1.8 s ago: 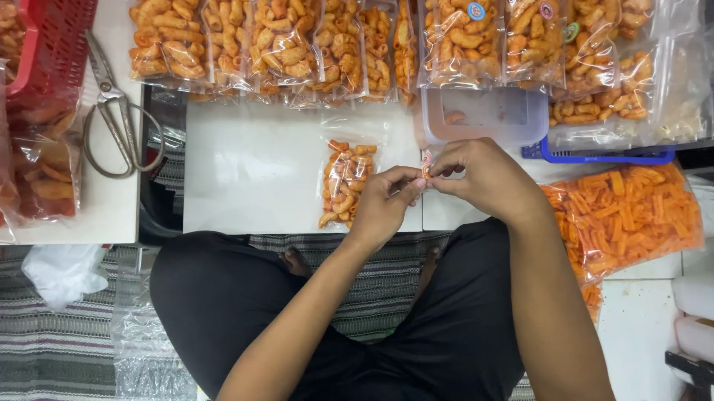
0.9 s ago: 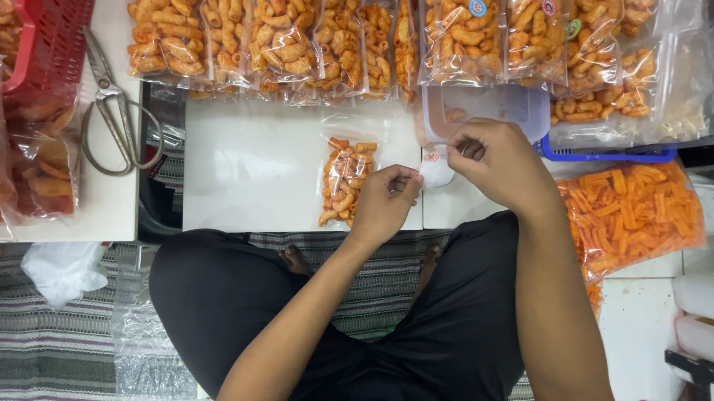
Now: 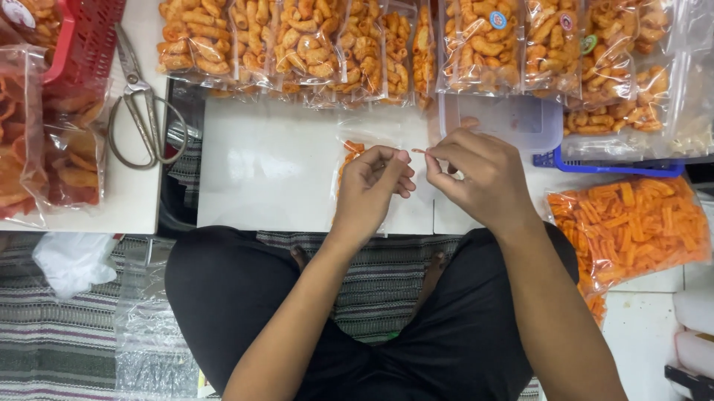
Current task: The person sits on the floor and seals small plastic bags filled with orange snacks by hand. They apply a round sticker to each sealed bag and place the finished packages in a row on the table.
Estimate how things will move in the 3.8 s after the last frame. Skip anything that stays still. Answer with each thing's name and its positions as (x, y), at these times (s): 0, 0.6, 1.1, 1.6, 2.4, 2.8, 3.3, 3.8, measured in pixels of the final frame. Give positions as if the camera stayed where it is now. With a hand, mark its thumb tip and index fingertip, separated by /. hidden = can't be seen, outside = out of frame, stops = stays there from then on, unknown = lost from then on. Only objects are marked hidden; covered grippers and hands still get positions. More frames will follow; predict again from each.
small zip bag of orange macaroni snacks: (354, 163) (354, 163) (354, 163) (365, 183) (385, 168) (385, 155) stops
round orange sticker: (419, 150) (399, 155) (401, 181) (406, 156) (424, 147) (397, 164) (389, 164) (387, 163)
left hand: (404, 155)/(412, 163) (388, 158)/(395, 159) (393, 173)/(399, 179) (370, 180)/(326, 157) (370, 146)/(383, 142) (363, 139)/(377, 128) (367, 147)/(378, 127) (366, 148)/(378, 128)
right hand: (428, 151)/(428, 157) (411, 172)/(409, 173) (411, 176)/(405, 177) (418, 153)/(415, 157) (436, 144)/(433, 148) (403, 164)/(404, 162) (395, 165)/(395, 163) (395, 164)/(395, 162)

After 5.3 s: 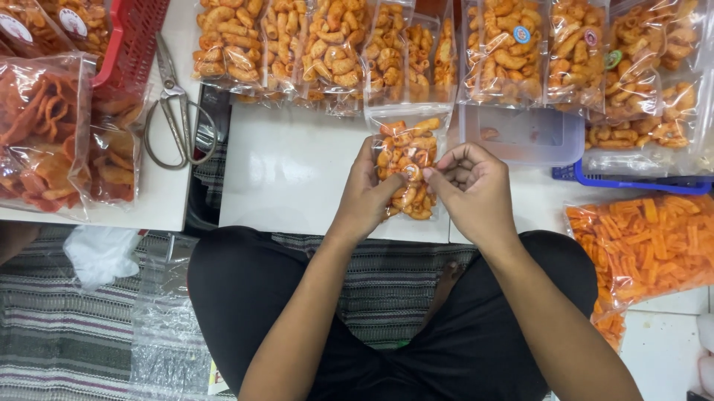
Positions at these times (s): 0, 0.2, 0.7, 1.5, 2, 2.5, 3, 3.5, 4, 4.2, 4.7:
small zip bag of orange macaroni snacks: (407, 162) (407, 163) (411, 163) (433, 142) (474, 106) (614, 21) (607, 14) (615, 20) (611, 32) stops
small zip bag of orange macaroni snacks: (335, 42) (335, 42) (335, 42) (335, 42) (335, 42) (335, 42) (335, 42) (335, 42) (335, 42) (335, 42) (338, 28)
round orange sticker: (411, 172) (411, 173) (416, 173) (452, 155) (524, 122) (673, 8) (668, 1) (685, 3) hidden hidden hidden
left hand: (410, 179)/(405, 139) (415, 181)/(408, 139) (413, 173)/(408, 139) (428, 163)/(416, 124) (465, 156)/(466, 109) (551, 117)/(576, 55) (565, 85)/(583, 39) (548, 100)/(550, 46) (544, 99)/(547, 53) (490, 113)/(503, 76) (320, 83)/(298, 47)
right hand: (425, 172)/(438, 170) (416, 176)/(434, 173) (424, 176)/(435, 169) (456, 162)/(483, 119) (459, 196)/(517, 92) (571, 78)/(663, 3) (572, 60)/(649, 13) (582, 68)/(647, 20) (584, 63)/(648, 14) (555, 73)/(596, 24) (354, 72)/(375, 31)

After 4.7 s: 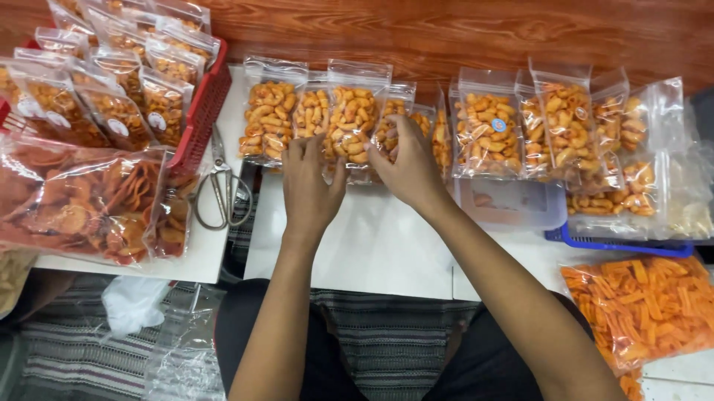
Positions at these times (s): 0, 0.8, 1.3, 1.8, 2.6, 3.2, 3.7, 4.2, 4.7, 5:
small zip bag of orange macaroni snacks: (354, 118) (360, 133) (387, 248) (396, 257) (407, 243) stops
sticker roll with white backing strip: (470, 247) (470, 247) (470, 247) (470, 247) (455, 245) (434, 249) (429, 242) (422, 232) (421, 228) (428, 228)
left hand: (339, 162)/(324, 136) (349, 160)/(329, 127) (379, 257)/(374, 222) (384, 255)/(379, 232) (450, 257)/(441, 229) (422, 248)/(437, 243) (406, 237)/(412, 238) (408, 228)/(415, 217) (416, 230)/(426, 215) (407, 226)/(421, 198)
right hand: (366, 152)/(383, 123) (394, 152)/(389, 140) (416, 261)/(408, 249) (416, 272)/(410, 256) (465, 246)/(463, 233) (454, 275)/(435, 241) (453, 256)/(439, 241) (441, 254)/(429, 249) (439, 252)/(433, 238) (446, 250)/(443, 256)

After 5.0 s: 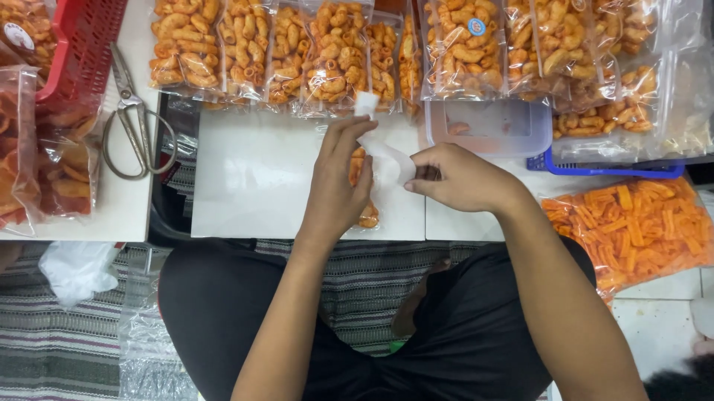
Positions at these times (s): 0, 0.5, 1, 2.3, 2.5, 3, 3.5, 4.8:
sticker roll with white backing strip: (393, 163) (409, 160) (413, 164) (405, 161) (406, 162) (399, 158) (398, 158) (422, 179)
left hand: (362, 160)/(376, 123) (396, 185)/(404, 173) (410, 168)/(408, 178) (409, 165)/(405, 167) (410, 169)/(403, 170) (411, 178)/(404, 165) (410, 179)/(404, 165) (386, 165)/(388, 168)
right hand: (413, 186)/(410, 193) (431, 175)/(427, 185) (428, 168)/(421, 158) (413, 180)/(416, 175) (414, 178)/(415, 175) (418, 183)/(416, 180) (417, 181)/(416, 180) (432, 173)/(434, 174)

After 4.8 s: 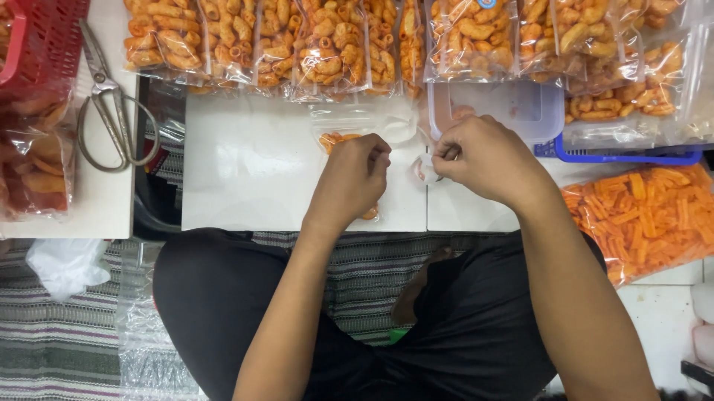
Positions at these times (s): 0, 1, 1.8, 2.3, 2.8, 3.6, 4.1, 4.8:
small zip bag of orange macaroni snacks: (339, 151) (339, 151) (339, 151) (334, 175) (319, 191) (329, 162) (328, 160) (323, 154)
round pink sticker: hidden (356, 151) (376, 148) (375, 166) (371, 167) (379, 142) (382, 136) (367, 154)
sticker roll with white backing strip: (425, 168) (410, 177) (410, 177) (410, 177) (410, 177) (410, 177) (410, 177) hidden
left hand: (386, 153)/(389, 157) (350, 148)/(360, 153) (321, 147)/(311, 142) (348, 181)/(326, 168) (333, 196)/(335, 169) (360, 185)/(356, 159) (351, 162)/(355, 137) (318, 134)/(350, 130)
right hand: (435, 162)/(437, 163) (393, 162)/(391, 162) (387, 152)/(381, 153) (384, 164)/(381, 168) (379, 163)/(373, 168) (386, 138)/(382, 145) (386, 132)/(383, 138) (373, 151)/(375, 152)

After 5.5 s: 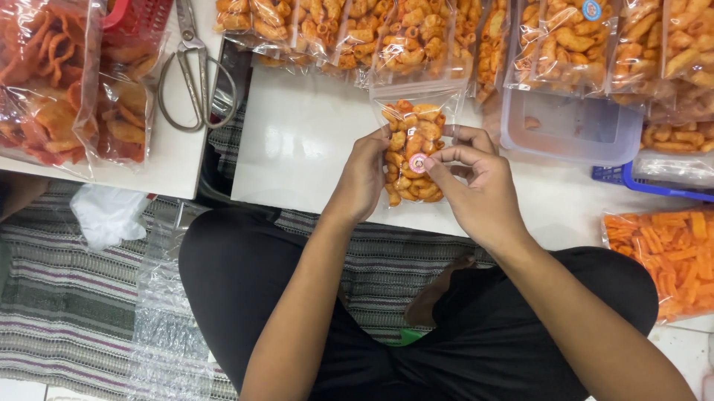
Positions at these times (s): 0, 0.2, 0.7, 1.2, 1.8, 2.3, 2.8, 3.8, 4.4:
left hand: (397, 134)/(410, 108) (399, 135)/(412, 109) (400, 137)/(417, 107) (402, 138)/(421, 107) (399, 139)/(420, 111) (403, 138)/(429, 118) (403, 135)/(419, 113) (401, 137)/(421, 117) (418, 156)/(432, 135)

